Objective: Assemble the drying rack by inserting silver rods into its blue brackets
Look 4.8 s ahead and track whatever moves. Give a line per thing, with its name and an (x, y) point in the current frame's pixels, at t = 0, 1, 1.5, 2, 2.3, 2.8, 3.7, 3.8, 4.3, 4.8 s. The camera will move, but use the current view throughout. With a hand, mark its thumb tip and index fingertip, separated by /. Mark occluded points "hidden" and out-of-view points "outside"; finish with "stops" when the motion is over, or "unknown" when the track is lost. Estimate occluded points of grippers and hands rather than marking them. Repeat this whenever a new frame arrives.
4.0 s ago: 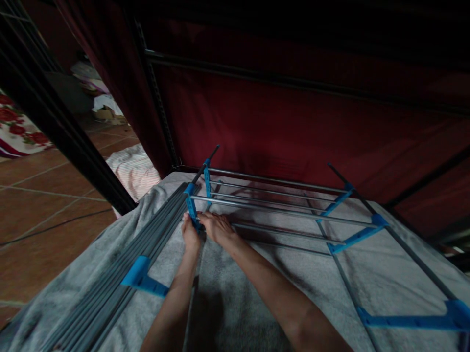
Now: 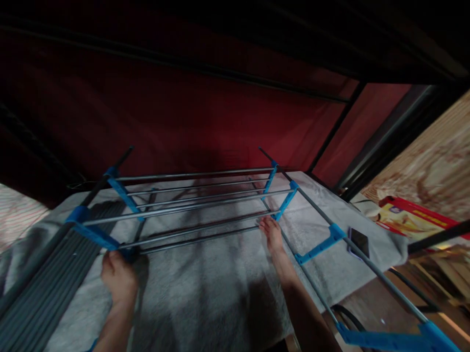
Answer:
left hand: (119, 252)/(124, 254) (125, 255)/(122, 251) (200, 243)/(201, 237) (200, 240)/(201, 235) (200, 240)/(200, 235) (200, 240)/(200, 237) (201, 240)/(202, 237) (201, 240)/(202, 237) (202, 241)/(201, 236) (195, 242)/(194, 245)
right hand: (266, 218)/(267, 220) (265, 214)/(263, 219) (277, 228)/(278, 219) (274, 223)/(278, 221) stops

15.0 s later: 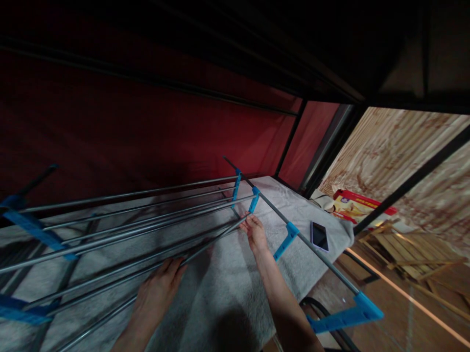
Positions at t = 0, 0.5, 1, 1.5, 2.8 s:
drying rack frame with blue brackets: (173, 218) (173, 218) (175, 217) (177, 216) (158, 227)
silver rod: (180, 264) (179, 258) (182, 249) (182, 246) (161, 247)
left hand: (181, 267)/(182, 264) (178, 263)/(180, 260) (182, 251)/(184, 245) (182, 248)/(186, 241) (186, 241)/(189, 238)
right hand: (246, 216)/(246, 216) (245, 215)/(245, 214) (254, 218)/(258, 207) (251, 217)/(254, 205) (245, 228)/(250, 220)

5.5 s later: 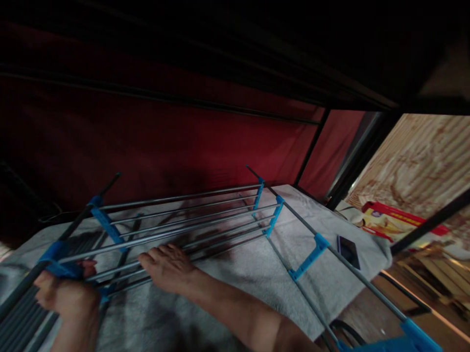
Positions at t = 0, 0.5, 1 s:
right hand: (150, 266)/(144, 265) (147, 266)/(138, 265) (143, 267)/(129, 267)

